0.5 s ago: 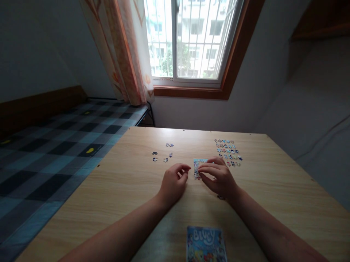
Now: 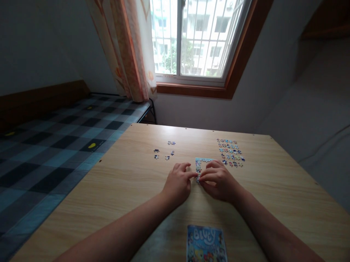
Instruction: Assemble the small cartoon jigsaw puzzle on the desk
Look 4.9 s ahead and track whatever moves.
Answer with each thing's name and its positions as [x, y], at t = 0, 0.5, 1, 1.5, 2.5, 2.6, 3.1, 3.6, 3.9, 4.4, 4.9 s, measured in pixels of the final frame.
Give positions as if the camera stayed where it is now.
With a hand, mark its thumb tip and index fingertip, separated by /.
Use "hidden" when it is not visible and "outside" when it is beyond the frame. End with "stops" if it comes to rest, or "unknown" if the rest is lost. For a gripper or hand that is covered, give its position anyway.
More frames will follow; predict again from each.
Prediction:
left hand: [187, 180]/[199, 175] [187, 179]/[199, 175] [187, 178]/[199, 175] [188, 177]/[198, 176] [190, 175]/[193, 177] [191, 176]/[194, 177] [195, 177]/[196, 179] [195, 177]/[198, 179] [195, 177]/[195, 179] [194, 174]/[194, 176] [194, 179]/[195, 181]
right hand: [201, 181]/[199, 184] [202, 181]/[199, 184] [204, 177]/[201, 179] [207, 169]/[206, 172] [207, 170]/[215, 179] [207, 171]/[214, 178] [207, 172]/[211, 178] [207, 173]/[211, 179] [211, 169]/[214, 176] [212, 167]/[222, 178] [211, 167]/[220, 179]

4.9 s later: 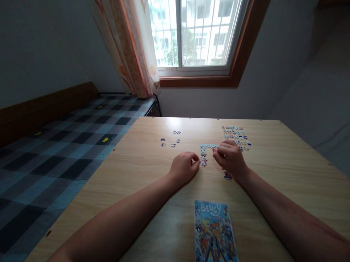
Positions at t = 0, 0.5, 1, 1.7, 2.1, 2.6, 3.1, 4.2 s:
small colorful jigsaw piece: [175, 132] [175, 132] [175, 132] [175, 132] [171, 131] [168, 133] [199, 154] [201, 154]
left hand: [198, 163]/[199, 164] [197, 163]/[198, 164] [194, 161]/[196, 162] [185, 143]/[184, 142] [171, 133]/[172, 129] [169, 133]/[168, 133] [199, 155]/[198, 152] [200, 157]/[202, 153]
right hand: [214, 150]/[223, 160] [214, 150]/[222, 160] [215, 147]/[223, 158] [216, 145]/[223, 156] [217, 144]/[224, 155] [217, 144]/[223, 155] [218, 146]/[224, 156] [206, 155]/[205, 156]

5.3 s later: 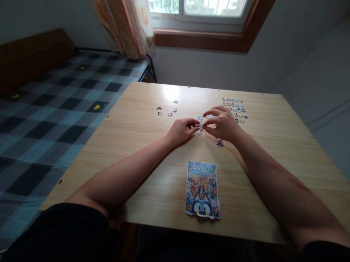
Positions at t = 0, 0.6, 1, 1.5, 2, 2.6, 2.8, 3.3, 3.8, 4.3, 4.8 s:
small colorful jigsaw piece: [201, 127] [201, 134] [199, 135] stops
small blue-purple jigsaw piece: [176, 102] [176, 102] [176, 102] [176, 102] [176, 102] [176, 102] [176, 102] [176, 102] [184, 107] [196, 114] [198, 134]
left hand: [199, 128]/[200, 125] [194, 127]/[197, 127] [196, 130]/[198, 131] [195, 130]/[197, 132] [194, 130]/[197, 131] [197, 131]/[194, 125] [192, 122]/[191, 122] [174, 97]/[173, 91] unknown
right hand: [203, 126]/[204, 129] [207, 134]/[206, 136] [205, 135]/[202, 138] [202, 134]/[202, 135] [200, 133]/[202, 134] [230, 107]/[228, 112] [230, 107]/[228, 112] [233, 105]/[231, 111] [233, 106]/[231, 111] [231, 106]/[229, 111] [221, 112]/[222, 118]

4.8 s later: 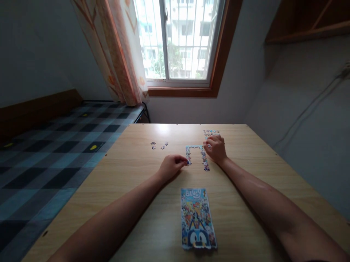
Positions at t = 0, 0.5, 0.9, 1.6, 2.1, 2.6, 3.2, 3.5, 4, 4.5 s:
right hand: [205, 142]/[207, 146] [194, 156]/[193, 157] [191, 163]/[190, 163] [191, 166]/[191, 169] [191, 166]/[191, 169] [192, 166]/[189, 167] [193, 163]/[189, 163] [193, 166]/[189, 167] [194, 167]/[190, 167] [200, 155]/[196, 154]

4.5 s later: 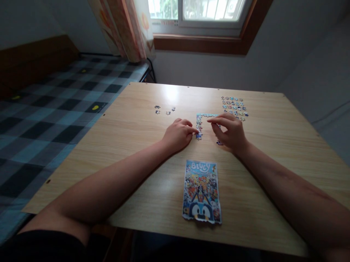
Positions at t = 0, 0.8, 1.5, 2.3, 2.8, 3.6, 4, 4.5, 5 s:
small dark blue jigsaw piece: [173, 109] [173, 109] [174, 118] [175, 129] [179, 133] [197, 140] stops
left hand: [192, 132]/[198, 133] [181, 124]/[183, 124] [180, 123]/[180, 116] [171, 128]/[177, 132] [175, 134]/[178, 135] [195, 141]/[196, 141] [196, 141]/[196, 140] [198, 141]/[198, 142] [198, 141]/[196, 144]
right hand: [213, 125]/[207, 123] [225, 115]/[219, 115] [223, 116]/[217, 116] [223, 117]/[216, 117] [215, 121]/[209, 122] [204, 134]/[199, 135] stops

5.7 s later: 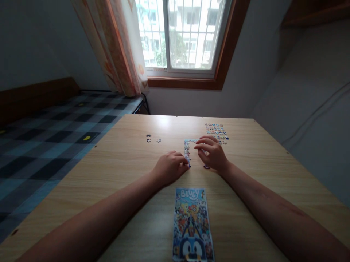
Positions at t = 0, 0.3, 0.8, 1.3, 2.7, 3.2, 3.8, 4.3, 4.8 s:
small blue-white jigsaw piece: [159, 141] [159, 141] [159, 141] [159, 141] [162, 144] [187, 153] [188, 155] [188, 156] [192, 149]
left hand: [188, 166]/[187, 167] [178, 153]/[178, 155] [140, 137]/[141, 135] [147, 139]/[150, 135] [162, 145]/[161, 146] [188, 154]/[184, 156] [188, 155]/[185, 158] [190, 157]/[186, 159] [183, 155]/[185, 155]
right hand: [199, 149]/[194, 150] [207, 141]/[202, 143] [206, 143]/[202, 144] [207, 143]/[203, 144] [205, 143]/[201, 145] [192, 157]/[190, 157] [191, 159]/[189, 160] [191, 159]/[188, 160] [195, 153]/[193, 153]

